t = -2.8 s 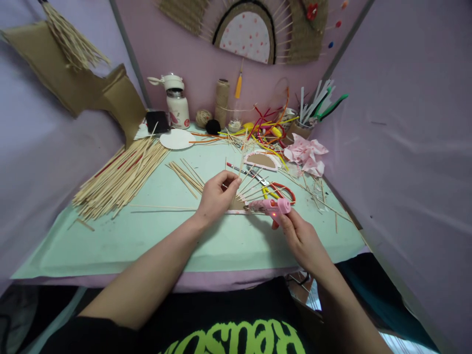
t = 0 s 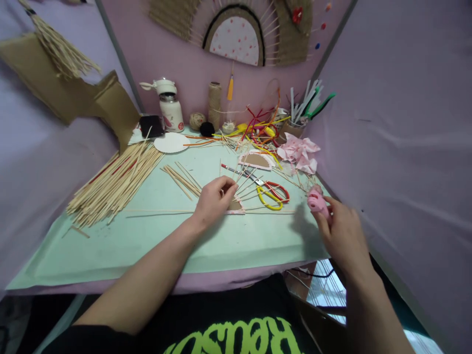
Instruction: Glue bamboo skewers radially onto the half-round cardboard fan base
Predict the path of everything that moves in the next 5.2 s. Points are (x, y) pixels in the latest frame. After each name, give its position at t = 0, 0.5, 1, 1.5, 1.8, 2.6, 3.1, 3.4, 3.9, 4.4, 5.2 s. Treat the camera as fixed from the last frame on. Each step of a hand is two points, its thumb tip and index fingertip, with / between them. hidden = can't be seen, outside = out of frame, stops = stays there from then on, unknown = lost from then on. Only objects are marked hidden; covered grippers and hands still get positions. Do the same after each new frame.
pink hot glue gun: (318, 203) (328, 208) (333, 210) (338, 212) stops
thin bamboo skewer: (243, 176) (263, 191) (267, 190) (261, 193) (261, 194) (260, 196) (263, 194) (264, 196) (263, 198) (264, 198) (257, 197)
left hand: (236, 186)/(235, 191) (249, 197)/(247, 201) (252, 191)/(252, 196) (240, 195)/(242, 198) (239, 197)/(242, 201) (239, 200)/(240, 206) (241, 200)/(241, 206) (243, 199)/(242, 206) (244, 200)/(243, 207) (244, 201)/(243, 207) (234, 197)/(235, 200)
right hand: (313, 210)/(318, 198) (316, 200)/(316, 191) (285, 182)/(284, 181) (281, 185)/(280, 185) (280, 185)/(279, 186) (277, 189)/(278, 189) (286, 183)/(282, 183) (288, 186)/(284, 187) (287, 183)/(283, 191) (287, 183)/(285, 193) (257, 203)/(251, 204)

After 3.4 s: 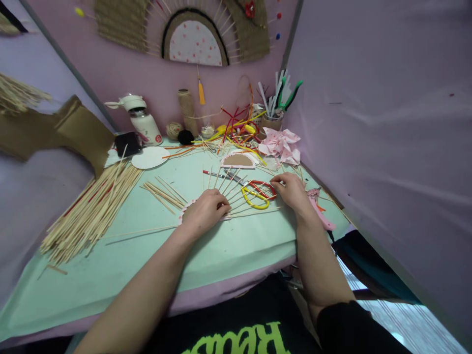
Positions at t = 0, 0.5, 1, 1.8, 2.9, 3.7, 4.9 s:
left hand: (227, 205)/(228, 211) (228, 206)/(229, 213) (228, 206)/(229, 213) (218, 204)/(220, 207) (220, 215)/(223, 216) (221, 216)/(222, 216) (222, 210)/(226, 215)
right hand: (273, 182)/(269, 184) (271, 180)/(269, 188) (271, 180)/(271, 190) (239, 208)/(235, 209) (233, 216)/(228, 215) (237, 213)/(230, 207) (254, 201)/(248, 203)

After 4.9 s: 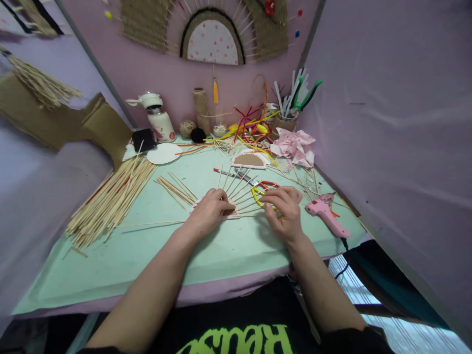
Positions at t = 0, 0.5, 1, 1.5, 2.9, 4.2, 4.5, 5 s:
pink hot glue gun: (325, 214) (325, 214) (325, 214) (325, 214) (322, 207) (256, 206) stops
thin bamboo skewer: hidden hidden hidden hidden (244, 178) (224, 179) stops
left hand: (232, 208)/(234, 213) (231, 209)/(235, 213) (232, 208)/(235, 213) (227, 201)/(234, 203) (237, 194)/(236, 201) (219, 194)/(220, 196) stops
right hand: (266, 201)/(259, 203) (246, 214)/(239, 212) (245, 213)/(239, 212) (303, 198)/(293, 193) (317, 211)/(328, 210) (262, 210)/(262, 225) stops

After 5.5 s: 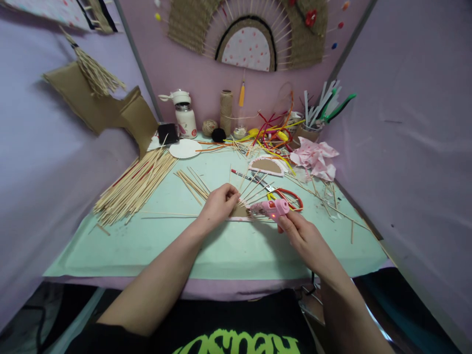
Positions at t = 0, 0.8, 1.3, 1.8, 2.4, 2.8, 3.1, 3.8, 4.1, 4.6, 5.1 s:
pink hot glue gun: (274, 209) (276, 208) (288, 204) (340, 218) (348, 222) stops
thin bamboo skewer: (244, 180) (244, 181) (244, 180) (250, 185) (273, 189) (274, 191) (270, 194) stops
left hand: (238, 195)/(237, 197) (238, 196)/(238, 198) (238, 196)/(238, 198) (240, 196)/(241, 199) (253, 200)/(252, 208) (254, 201)/(254, 207) (238, 196)/(241, 200) (235, 209)/(243, 211) stops
right hand: (279, 215)/(280, 230) (281, 214)/(283, 230) (292, 211)/(286, 218) (332, 221)/(346, 222) (295, 181)/(289, 179) (290, 185)/(289, 188) (293, 186)/(294, 190) (289, 189)/(292, 191) stops

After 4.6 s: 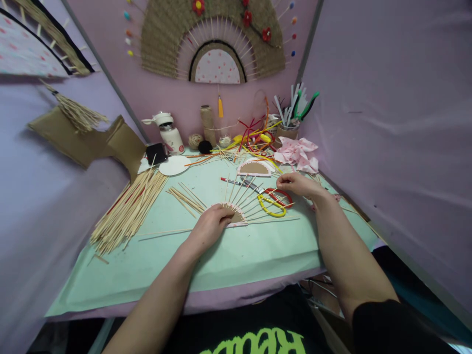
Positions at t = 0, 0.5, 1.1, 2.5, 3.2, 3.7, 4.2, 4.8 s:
left hand: (228, 218)/(237, 218) (228, 217)/(238, 218) (228, 213)/(241, 212) (245, 205)/(244, 210) stops

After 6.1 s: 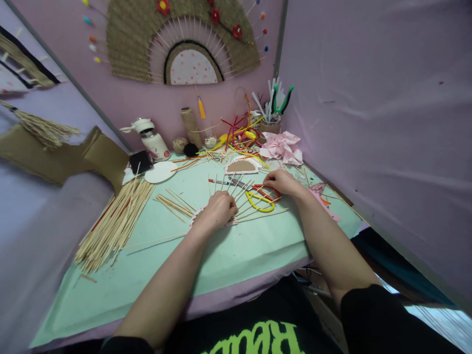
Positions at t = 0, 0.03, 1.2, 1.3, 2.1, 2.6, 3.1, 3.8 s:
pink hot glue gun: (321, 201) (321, 201) (321, 201) (321, 201) (321, 201) (321, 201) (312, 199) (254, 205)
thin bamboo skewer: hidden hidden hidden hidden hidden (224, 175) (200, 166) (200, 167)
left hand: (234, 207)/(233, 212) (234, 207)/(234, 212) (225, 207)/(225, 211) (225, 207)/(225, 211) (227, 205)/(227, 208) (231, 198)/(231, 203) (213, 189)/(213, 194) (213, 191)/(212, 195)
right hand: (264, 183)/(264, 186) (264, 183)/(264, 186) (256, 176)/(253, 176) (258, 176)/(256, 177) (260, 176)/(261, 178) (308, 188)/(306, 189) (309, 202)/(323, 203) (264, 206)/(263, 220)

